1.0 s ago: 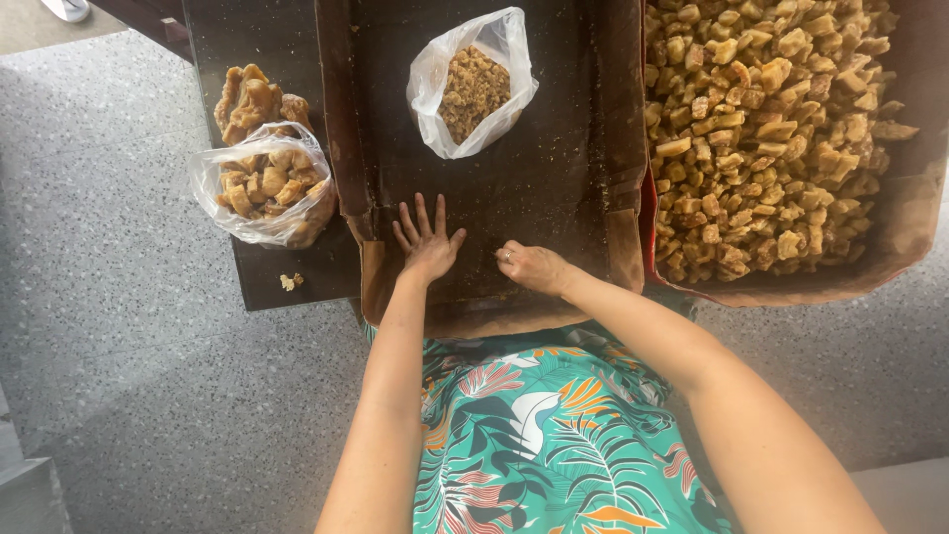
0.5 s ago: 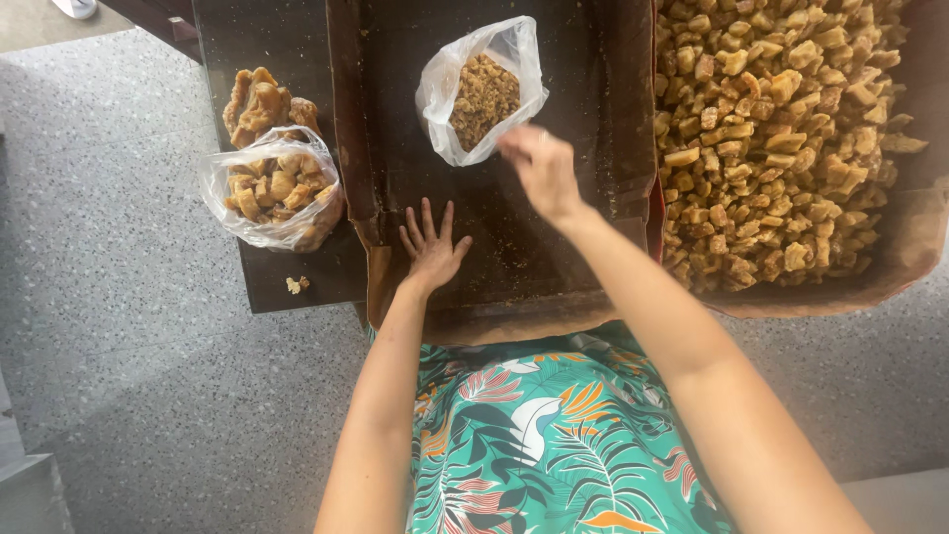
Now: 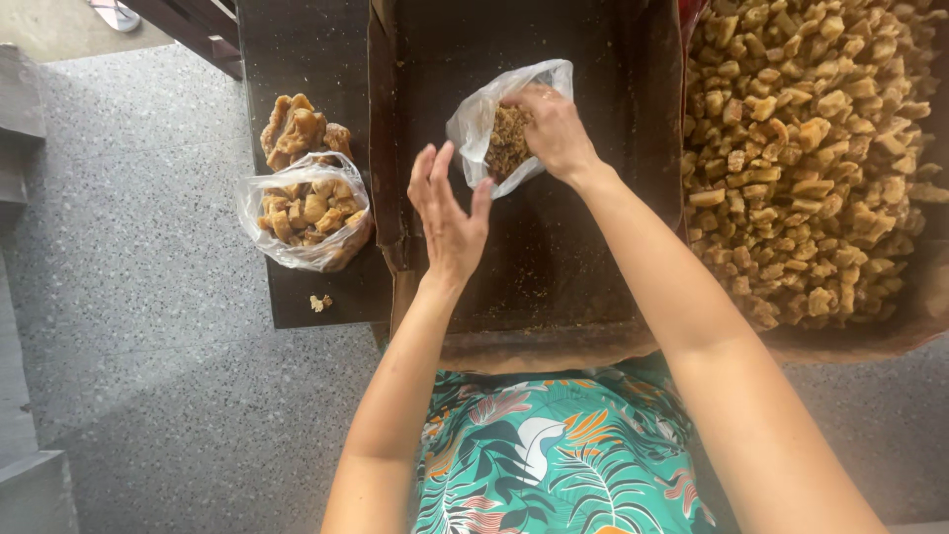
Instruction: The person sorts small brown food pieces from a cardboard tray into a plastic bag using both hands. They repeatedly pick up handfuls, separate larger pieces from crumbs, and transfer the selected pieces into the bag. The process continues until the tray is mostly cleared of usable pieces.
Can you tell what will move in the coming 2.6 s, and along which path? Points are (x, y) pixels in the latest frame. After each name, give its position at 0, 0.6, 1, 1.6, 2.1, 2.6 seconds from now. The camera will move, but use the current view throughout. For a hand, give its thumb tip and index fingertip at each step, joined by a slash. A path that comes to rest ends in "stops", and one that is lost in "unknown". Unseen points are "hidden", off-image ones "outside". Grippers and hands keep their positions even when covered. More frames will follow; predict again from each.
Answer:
plastic bag of brown crumbs: (506, 131) (509, 117) (431, 73) (294, 14) (311, 24) (311, 24)
left hand: (487, 185)/(445, 147) (483, 109)/(454, 64) (380, 2)/outside outside (415, 106)/(402, 59) (491, 299)/(476, 238)
right hand: (532, 119)/(508, 100) (529, 89)/(537, 91) (514, 147)/(543, 84) (527, 257)/(531, 190) (527, 251)/(530, 185) (529, 248)/(530, 190)

